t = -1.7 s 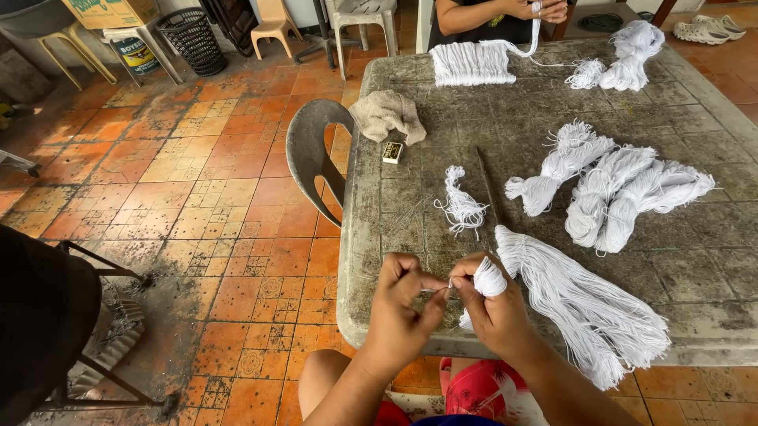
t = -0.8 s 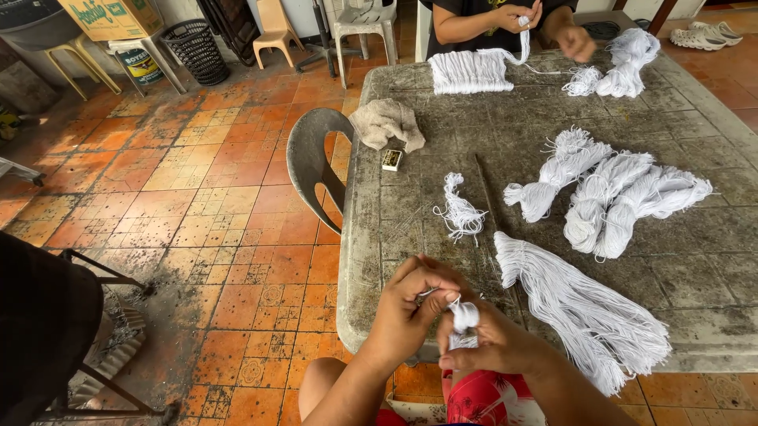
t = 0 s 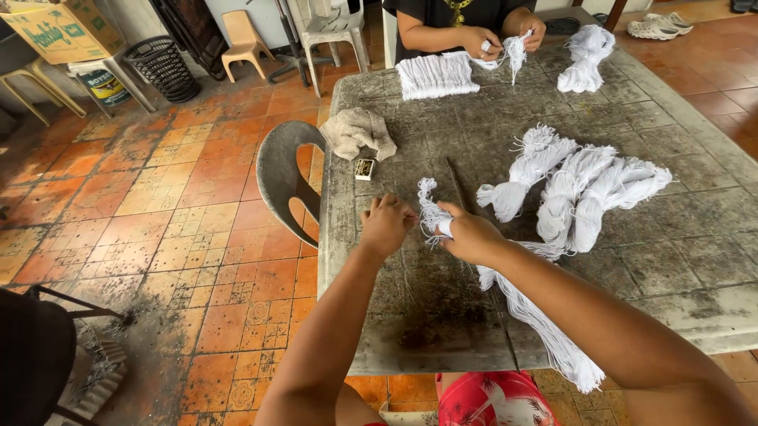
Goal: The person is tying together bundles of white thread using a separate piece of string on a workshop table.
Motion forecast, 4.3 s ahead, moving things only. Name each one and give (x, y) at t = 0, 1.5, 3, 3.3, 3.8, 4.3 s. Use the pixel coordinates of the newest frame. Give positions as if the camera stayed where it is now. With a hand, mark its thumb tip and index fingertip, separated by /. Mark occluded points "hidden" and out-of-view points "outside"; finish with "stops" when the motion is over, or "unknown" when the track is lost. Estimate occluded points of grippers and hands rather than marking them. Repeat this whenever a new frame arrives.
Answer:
looped hank of white thread: (448, 227) (447, 270) (533, 270) (503, 281) (495, 290) (542, 286)
single white string: hidden (390, 283) (410, 284) (400, 307) (409, 316) (413, 306)
left hand: (414, 219)/(411, 221) (388, 283)/(385, 283) (370, 289)/(370, 286) (339, 323)/(337, 323) (344, 320)/(337, 307) (353, 330)/(338, 286)
right hand: (443, 242)/(446, 227) (421, 280)/(417, 280) (499, 272)/(497, 281) (472, 287)/(471, 290) (470, 312)/(471, 319) (502, 283)/(512, 265)

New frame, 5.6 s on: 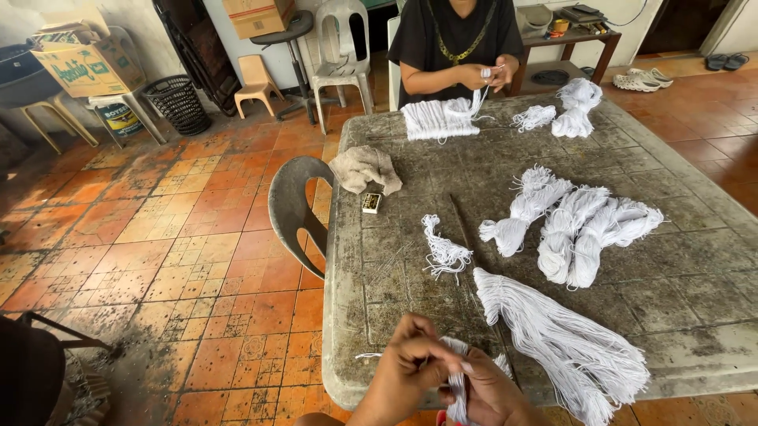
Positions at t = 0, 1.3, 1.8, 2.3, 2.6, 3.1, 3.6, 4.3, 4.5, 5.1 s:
looped hank of white thread: (456, 367) (470, 351) (527, 307) (514, 239) (456, 247) (482, 233) (461, 245) (511, 301) (527, 304) (499, 306)
single white string: (409, 357) (450, 333) (480, 337) hidden hidden hidden hidden hidden hidden hidden
single white string: hidden hidden hidden hidden hidden (329, 250) (147, 352) (426, 304) (426, 303) (454, 313)
left hand: (459, 365)/(458, 361) (440, 339)/(441, 332) (465, 358)/(459, 362) (417, 256)/(416, 258) (426, 254)/(422, 256) (202, 256)/(207, 250) (226, 264)/(237, 245) (369, 294)/(367, 297) (367, 297)/(370, 300) (458, 327)/(466, 333)
right hand: (448, 359)/(444, 366) (476, 320)/(461, 326) (529, 286)/(502, 252) (479, 258)/(475, 249) (447, 270)/(452, 248) (480, 251)/(473, 240) (438, 271)/(433, 243) (486, 316)/(484, 319) (500, 311)/(498, 316) (468, 315)/(461, 317)

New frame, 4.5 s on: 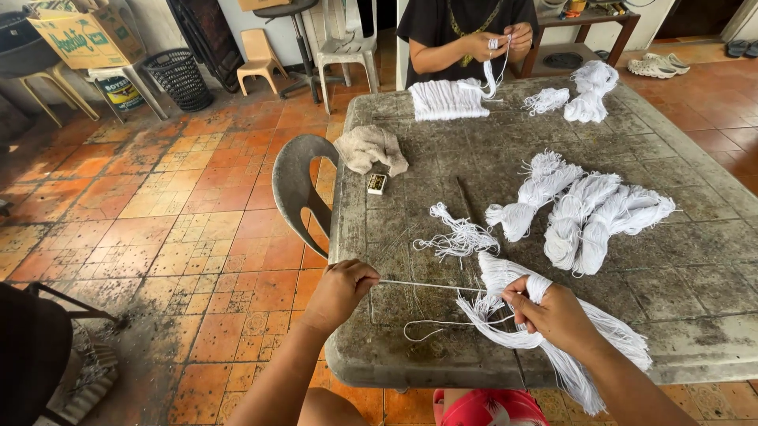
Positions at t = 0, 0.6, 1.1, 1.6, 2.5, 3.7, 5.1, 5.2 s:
looped hank of white thread: (535, 290) (508, 291) (550, 299) (552, 298) (525, 302) (475, 305) (462, 334) (460, 341)
single white string: (432, 285) (462, 296) (425, 312) (435, 312) (422, 305) (439, 309) (440, 316) (437, 319)
left hand: (374, 278)/(376, 281) (466, 310)/(474, 316) (346, 284)/(347, 288) (401, 300)/(400, 302) (362, 298)/(359, 302) (436, 314)/(437, 313) stops
right hand: (508, 296)/(504, 301) (476, 299)/(468, 300) (524, 301)/(521, 304) (523, 300)/(520, 297) (506, 306)/(499, 323) (453, 308)/(442, 309) (475, 301)/(450, 297) (463, 327)/(467, 343)

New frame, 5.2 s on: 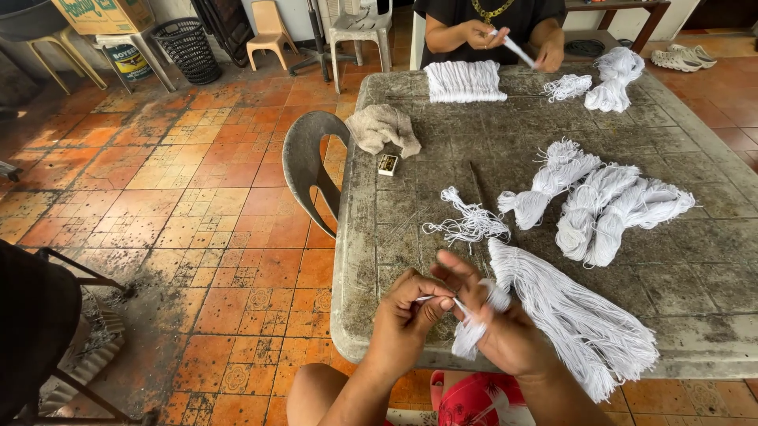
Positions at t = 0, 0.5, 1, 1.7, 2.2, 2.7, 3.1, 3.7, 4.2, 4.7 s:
looped hank of white thread: (476, 324) (698, 254) (481, 239) (516, 215) (465, 287) (535, 297) (544, 294) (555, 283) (554, 289) (545, 291)
single white string: hidden hidden hidden (153, 214) (414, 273) (426, 307) (434, 315) (434, 307) (420, 307) (421, 314)
left hand: (450, 300)/(450, 299) (422, 251)/(428, 251) (447, 221)/(439, 221) (118, 201)/(135, 197) (424, 260)/(428, 269) (346, 265)/(351, 265) (390, 319)/(390, 316) (388, 307)/(385, 311) (361, 309)/(359, 307) (353, 312)/(352, 314)
right hand: (481, 310)/(483, 326) (737, 207)/(755, 161) (477, 256)/(481, 250) (499, 234)/(496, 223) (434, 304)/(429, 284) (513, 301)/(506, 295) (519, 295)/(512, 288) (539, 281)/(527, 273) (531, 289)/(520, 283) (518, 297)/(507, 288)

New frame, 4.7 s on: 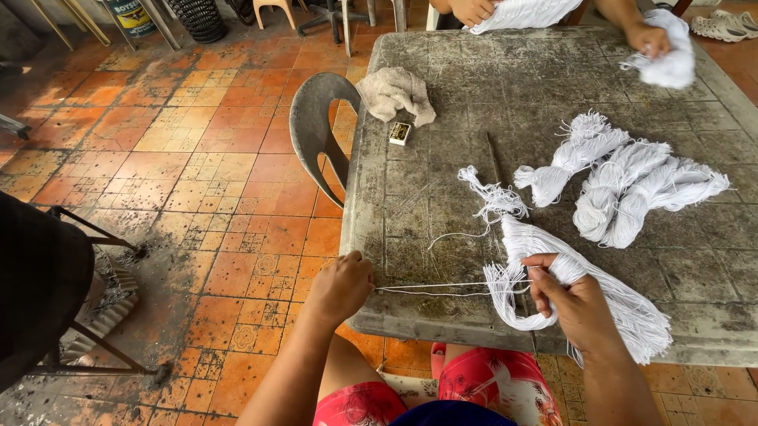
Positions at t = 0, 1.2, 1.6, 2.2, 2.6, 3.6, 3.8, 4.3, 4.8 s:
looped hank of white thread: (564, 271) (529, 294) (478, 302) (513, 272) (525, 273) (602, 194) (519, 210) (522, 203) (479, 229)
single white string: (432, 288) (466, 275) (485, 296) (473, 276) (470, 270) hidden hidden hidden hidden
single white string: (451, 234) (451, 234) (451, 234) (451, 234) (451, 234) (451, 234) (464, 241) (243, 254) (313, 251)
left hand: (363, 282)/(362, 285) (468, 277)/(468, 273) (483, 299)/(486, 290) (467, 280)/(464, 278) (465, 275)/(462, 278) (432, 251)/(427, 248) (426, 249)/(421, 244) (65, 300)/(59, 309) (438, 234)/(433, 238)
right hand: (535, 275)/(523, 266) (478, 277)/(494, 251) (473, 284)/(458, 280) (478, 274)/(474, 269) (485, 274)/(479, 272) (566, 204)/(557, 190) (519, 229)/(521, 225) (514, 219)/(514, 204) (451, 254)/(451, 207)

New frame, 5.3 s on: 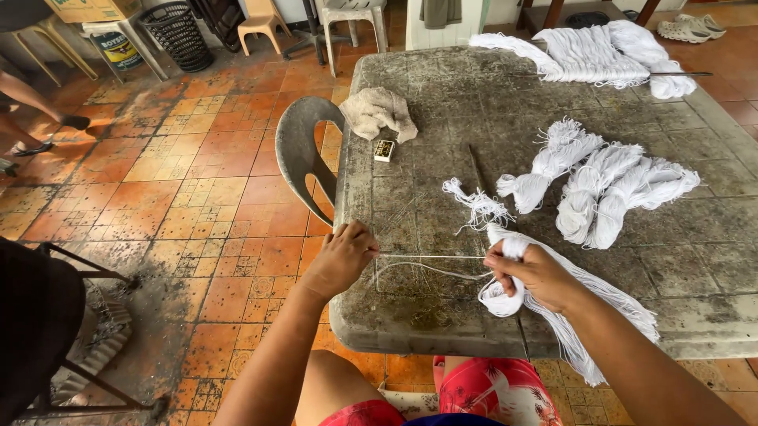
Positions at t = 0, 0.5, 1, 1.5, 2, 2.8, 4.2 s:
looped hank of white thread: (509, 266) (543, 253) (538, 258) (579, 247) (489, 280) (461, 308) (473, 303)
single white string: (429, 258) (431, 284) (431, 285) (433, 279) (444, 290) (465, 301) (456, 282)
left hand: (375, 257)/(370, 253) (372, 298)/(366, 298) (374, 301)/(365, 301) (378, 302)/(365, 280) (459, 281)/(471, 263) (458, 299)/(462, 294) (443, 283)/(445, 277)
right hand: (491, 262)/(488, 264) (519, 257)/(520, 265) (511, 261)/(512, 271) (544, 245)/(540, 240) (454, 283)/(455, 276) (450, 284)/(441, 283) (488, 266)/(459, 249)

